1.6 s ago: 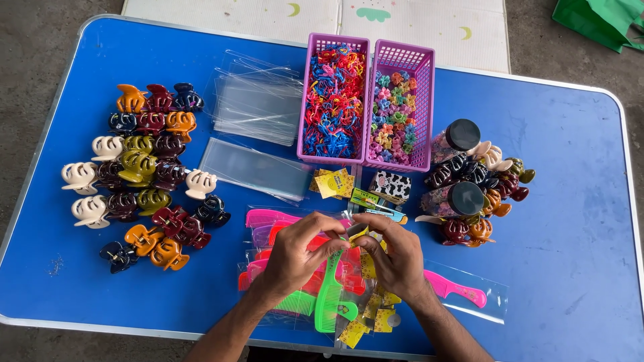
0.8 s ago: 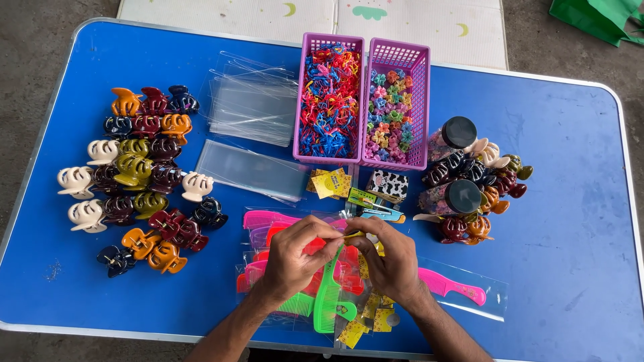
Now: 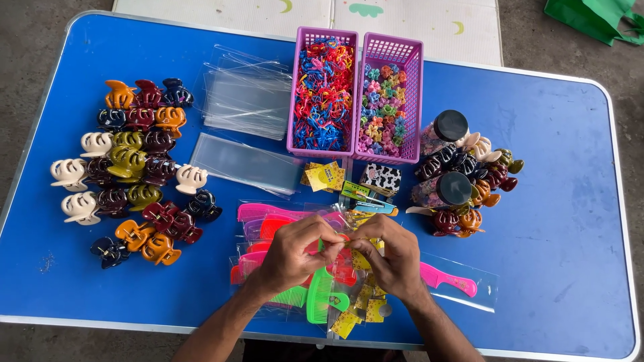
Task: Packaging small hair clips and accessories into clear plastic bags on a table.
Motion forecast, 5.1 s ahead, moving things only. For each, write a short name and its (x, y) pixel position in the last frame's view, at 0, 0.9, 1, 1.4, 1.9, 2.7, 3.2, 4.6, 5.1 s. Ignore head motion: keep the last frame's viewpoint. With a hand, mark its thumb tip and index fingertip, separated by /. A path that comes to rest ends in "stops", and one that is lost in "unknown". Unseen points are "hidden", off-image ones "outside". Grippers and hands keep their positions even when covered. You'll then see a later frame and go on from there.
left hand: (343, 247)/(338, 244) (316, 216)/(317, 203) (320, 217)/(323, 205) (326, 220)/(333, 213) (326, 222)/(334, 216) (325, 218)/(329, 218) (330, 223)/(335, 224) (330, 220)/(329, 217) (333, 224)/(335, 225)
right hand: (352, 243)/(352, 240) (370, 211)/(370, 195) (363, 213)/(358, 199) (350, 206)/(337, 218) (346, 219)/(340, 224) (345, 222)/(342, 219) (338, 225)/(334, 223) (346, 221)/(343, 221) (344, 224)/(340, 224)

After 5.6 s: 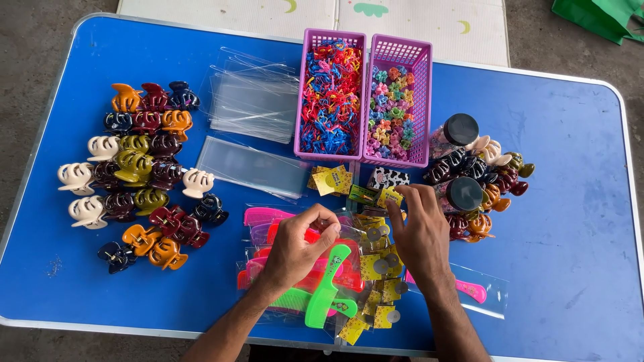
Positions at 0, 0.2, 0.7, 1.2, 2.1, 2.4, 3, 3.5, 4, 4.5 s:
yellow header tag: (388, 198) (388, 199) (386, 200) (386, 207) (370, 223) stops
right hand: (393, 201)/(397, 190) (385, 206)/(393, 191) (382, 207)/(391, 193) (380, 211)/(387, 204) (362, 229)/(362, 219) (360, 229)/(360, 220) (359, 229)/(359, 219) (356, 233)/(354, 221) (358, 230)/(356, 220) (359, 229)/(358, 219)

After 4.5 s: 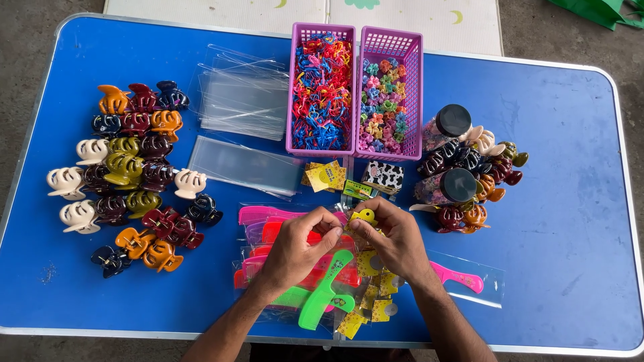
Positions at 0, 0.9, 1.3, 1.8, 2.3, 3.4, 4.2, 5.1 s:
yellow header tag: (362, 218) (361, 219) (353, 217) (355, 216) (356, 216) (342, 209) (347, 214) (353, 218)
small blue and orange stapler: (368, 208) (368, 208) (368, 208) (368, 208) (368, 208) (379, 210) (347, 239) (344, 243)
right hand: (353, 224)/(352, 214) (352, 226)/(351, 216) (353, 229)/(351, 221) (356, 226)/(356, 223) (355, 227)/(355, 224) (374, 210)/(375, 188) (344, 240)/(339, 218) (345, 241)/(339, 221)

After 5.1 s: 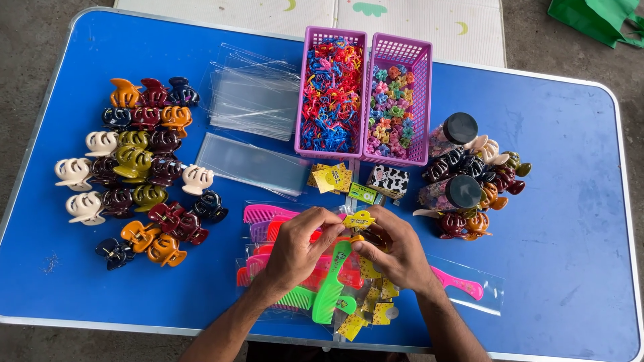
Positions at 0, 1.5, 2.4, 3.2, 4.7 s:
green comb in clear bag: (331, 282) (332, 281) (342, 276) (298, 286) (298, 286)
pink comb in clear bag: (447, 281) (447, 281) (447, 281) (447, 281) (436, 263)
yellow header tag: (359, 220) (359, 222) (375, 216) (372, 255) (372, 255)
small blue and orange stapler: (372, 236) (369, 236) (381, 231) (376, 210) (374, 211)
left hand: (339, 227)/(342, 232) (340, 227)/(341, 232) (348, 237)/(349, 229) (342, 229)/(344, 217) (345, 255)/(344, 219)
right hand: (352, 241)/(347, 222) (355, 241)/(350, 227) (370, 228)/(363, 215) (367, 219)/(365, 193) (422, 276)/(431, 260)

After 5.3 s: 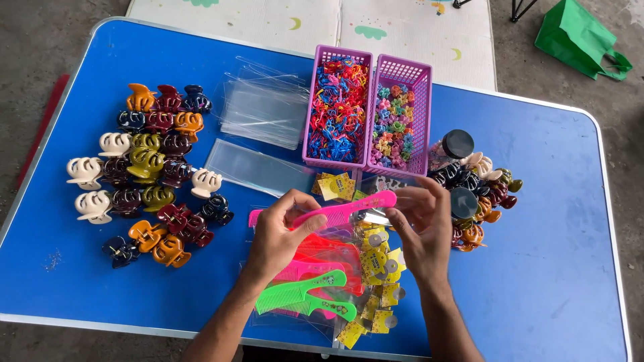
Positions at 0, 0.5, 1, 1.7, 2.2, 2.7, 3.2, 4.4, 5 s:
pink comb in clear bag: (340, 212) (360, 266) (353, 276) (345, 282) (346, 282) (347, 284) (349, 284) (358, 287) (357, 287)
left hand: (326, 224)/(322, 211) (344, 235)/(345, 229) (336, 227)/(340, 233) (330, 222)/(336, 218) (333, 222)/(338, 220) (343, 232)/(349, 230) (344, 235)/(352, 232) (343, 233)/(342, 245) (345, 232)/(345, 239)
right hand: (389, 211)/(410, 180) (353, 246)/(349, 237) (358, 228)/(351, 226) (362, 227)/(357, 222) (368, 228)/(364, 224) (365, 230)/(358, 226) (363, 232)/(355, 231) (368, 228)/(359, 237) (365, 230)/(360, 238)

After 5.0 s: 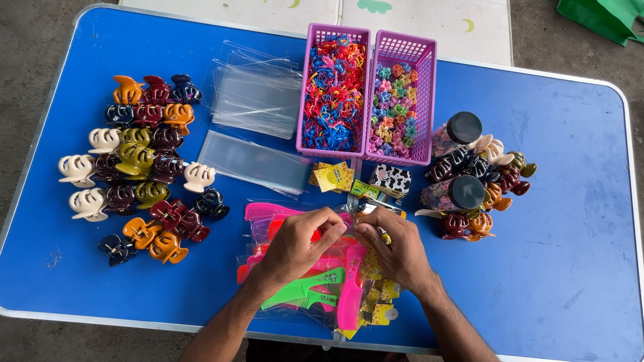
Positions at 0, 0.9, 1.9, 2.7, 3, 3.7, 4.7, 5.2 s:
pink comb in clear bag: (351, 286) (350, 284) (342, 279) (335, 277) (337, 277) (337, 277) (338, 279) (337, 283)
left hand: (340, 226)/(342, 234) (339, 226)/(341, 231) (334, 220)/(336, 220) (331, 218)/(333, 220) (332, 218)/(335, 219) (332, 217)/(336, 217) (341, 225)/(342, 218) (348, 234)/(348, 232)
right hand: (362, 223)/(357, 232) (363, 222)/(357, 227) (369, 217)/(365, 220) (360, 216)/(353, 218) (370, 218)/(365, 222) (369, 223)/(368, 222) (364, 223)/(359, 223) (356, 234)/(350, 233)

